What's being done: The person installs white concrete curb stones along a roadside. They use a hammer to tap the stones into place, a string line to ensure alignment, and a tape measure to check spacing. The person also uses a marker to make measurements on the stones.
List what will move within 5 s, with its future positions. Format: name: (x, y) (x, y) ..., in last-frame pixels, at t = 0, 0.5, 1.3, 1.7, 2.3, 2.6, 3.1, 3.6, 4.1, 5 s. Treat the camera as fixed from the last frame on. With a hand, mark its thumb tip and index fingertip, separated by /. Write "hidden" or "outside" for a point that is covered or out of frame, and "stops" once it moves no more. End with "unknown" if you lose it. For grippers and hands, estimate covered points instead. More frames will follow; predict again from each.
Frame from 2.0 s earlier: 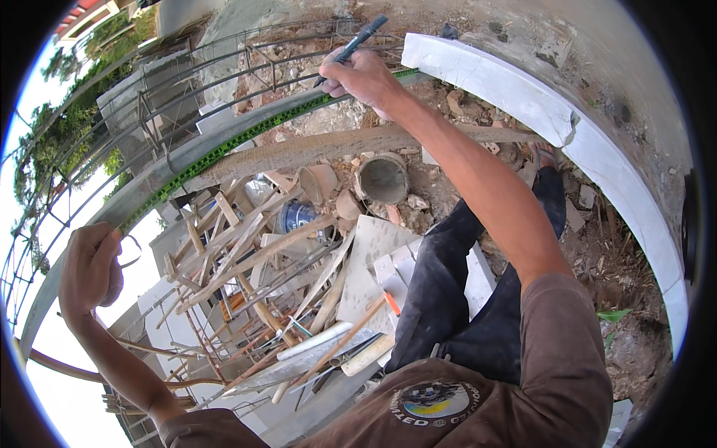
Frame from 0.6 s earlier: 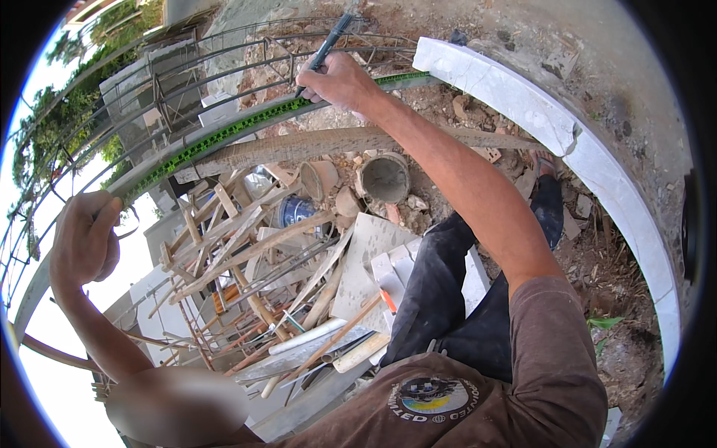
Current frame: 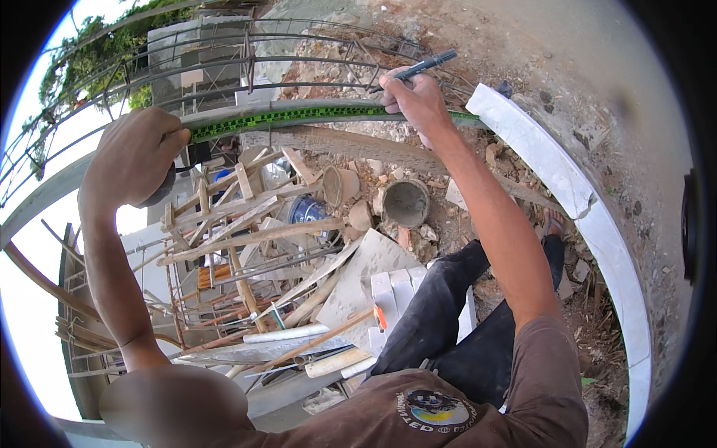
tape measure with green blade: (252, 119) (241, 126) (239, 119) (243, 118) (242, 119) (247, 129) (362, 312) (420, 322) (417, 332) (414, 341)
black marker pen: (417, 68) (337, 56) (311, 53) (309, 52) (308, 52) (338, 47) (604, 187) (396, 83) (346, 97) (339, 105)
left hand: (180, 129)/(169, 144) (181, 134)/(172, 155) (183, 117)/(169, 145) (184, 116)/(172, 142) (185, 115)/(174, 143) (182, 141)/(172, 167) (287, 310)/(291, 307) (339, 341)/(339, 345) (334, 360)/(333, 367) (332, 368)/(331, 374)
right hand: (382, 79)/(383, 84) (299, 81)/(302, 84) (275, 84)/(282, 84) (274, 86)/(279, 86) (274, 85)/(281, 85) (299, 69)/(304, 69) (573, 157)/(558, 140) (351, 89)/(354, 87) (301, 98)/(307, 93) (293, 109)/(298, 101)

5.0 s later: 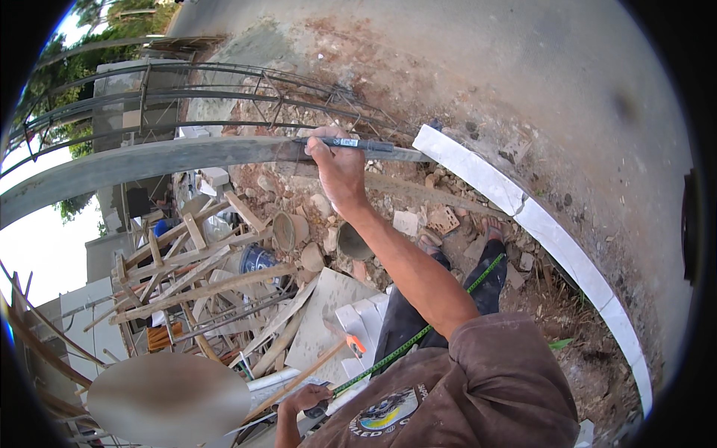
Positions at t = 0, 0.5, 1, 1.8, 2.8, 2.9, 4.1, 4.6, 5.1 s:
tape measure with green blade: (401, 349) (398, 343) (422, 322) (463, 290) (549, 331) (550, 336) (598, 425) (603, 441) (614, 432)
black marker pen: (347, 143) (397, 161) (564, 228) (577, 330) (431, 390) (430, 392) outside outside outside
left hand: (332, 394)/(332, 401) (324, 386)/(324, 393) (332, 370)/(328, 380) (348, 323)/(347, 326) (458, 309)/(444, 312) (466, 312)/(452, 316) (587, 423)/(579, 425) (586, 444)/(582, 444) (596, 440)/(591, 441)
right hand: (311, 144)/(310, 138) (368, 157)/(366, 149) (560, 210)/(552, 201) (581, 319)/(581, 315) (440, 387)/(439, 381) (440, 388)/(439, 382) outside outside outside

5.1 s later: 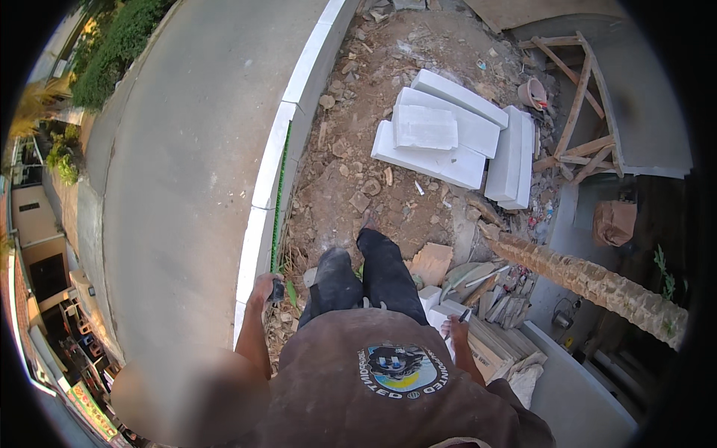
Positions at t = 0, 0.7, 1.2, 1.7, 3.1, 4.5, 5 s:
tape measure with green blade: (278, 213) (302, 211) (300, 212) (307, 172) (354, 168) (301, 191) (289, 193)
black marker pen: (464, 317) (462, 270) (461, 248) (421, 229) (371, 175) (462, 258) (460, 247)
left hand: (275, 275)/(282, 278) (293, 283)/(299, 288) (294, 289)/(299, 294) (317, 252)/(321, 251) (360, 181)/(359, 184) (292, 238)/(296, 251) (285, 256)/(295, 267)
right hand: (452, 313)/(448, 317) (451, 271)/(448, 273) (448, 248)/(445, 251) (415, 231)/(415, 232) (368, 179)/(374, 177) (455, 263)/(458, 262) (454, 254)/(453, 257)

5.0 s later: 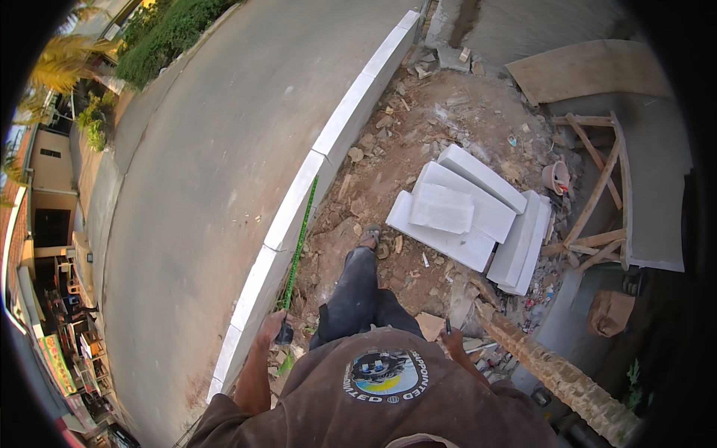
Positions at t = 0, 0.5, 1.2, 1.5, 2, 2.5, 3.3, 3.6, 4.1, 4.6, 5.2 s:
tape measure with green blade: (298, 252) (291, 218) (296, 123) (338, 64) (354, 26) outside outside outside outside outside outside
black marker pen: (448, 327) (450, 292) (442, 237) (449, 197) (447, 161) (469, 130) (474, 84) (475, 83) (463, 91) (459, 86) (442, 46)
left hand: (283, 309)/(291, 320) (274, 281)/(284, 291) (269, 179)/(279, 187) (312, 89)/(314, 96) (318, 30)/(313, 36) outside outside outside outside outside outside
right hand: (441, 333)/(440, 335) (443, 299)/(444, 301) (433, 238)/(433, 242) (444, 191)/(442, 193) (441, 157)/(439, 160) (461, 131)/(460, 130) (469, 82)/(468, 84) (469, 81)/(468, 82) (457, 89)/(456, 91) (454, 84)/(453, 87) (437, 43)/(436, 47)

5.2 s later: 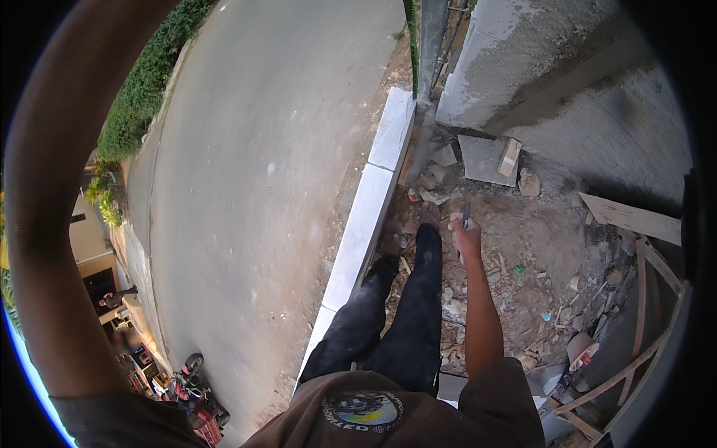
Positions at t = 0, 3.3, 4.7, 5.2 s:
tape measure with green blade: (412, 39) (265, 112) (441, 70) (438, 59)
black marker pen: (466, 217) (483, 219) (475, 43) (453, 31)
left hand: outside (178, 138)/(158, 153) (423, 112)/(431, 121) (424, 104)/(428, 108)
right hand: (454, 216)/(452, 218) (477, 205)/(472, 199) (439, 39)/(446, 25) (427, 38)/(449, 39)

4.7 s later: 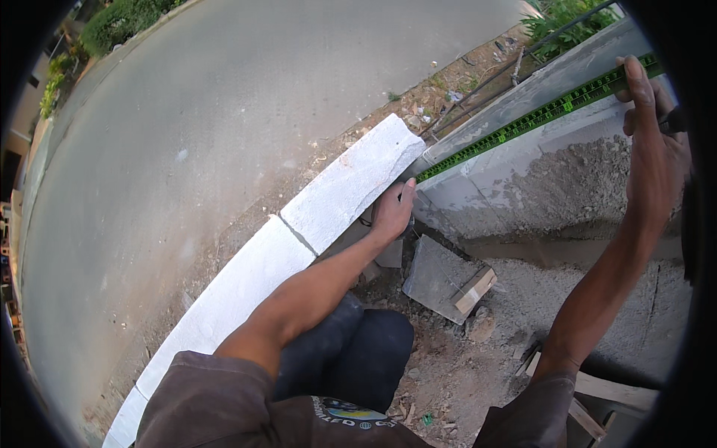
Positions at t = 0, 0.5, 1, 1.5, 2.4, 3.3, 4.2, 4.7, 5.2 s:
tape measure with green blade: (521, 125) (525, 107) (528, 109) (517, 107) (540, 82) (519, 96) (513, 111) (529, 104) hidden
black marker pen: hidden hidden hidden hidden (629, 61) (635, 68) hidden (603, 87) (477, 41)
left hand: (413, 180)/(410, 199) (419, 169)/(415, 179) (427, 164)/(419, 161) (425, 162)/(418, 161) (425, 163)/(416, 163) (472, 179)/(465, 147) (473, 158)/(482, 132) (466, 154)/(480, 131) unknown
right hand: (625, 66)/(622, 62) (612, 45)/(617, 83) (609, 48)/(616, 80) (605, 44)/(613, 85) (587, 47)/(614, 81) (590, 44)/(609, 83) (602, 58)/(620, 86) (577, 40)/(559, 73) (471, 71)/(501, 61)

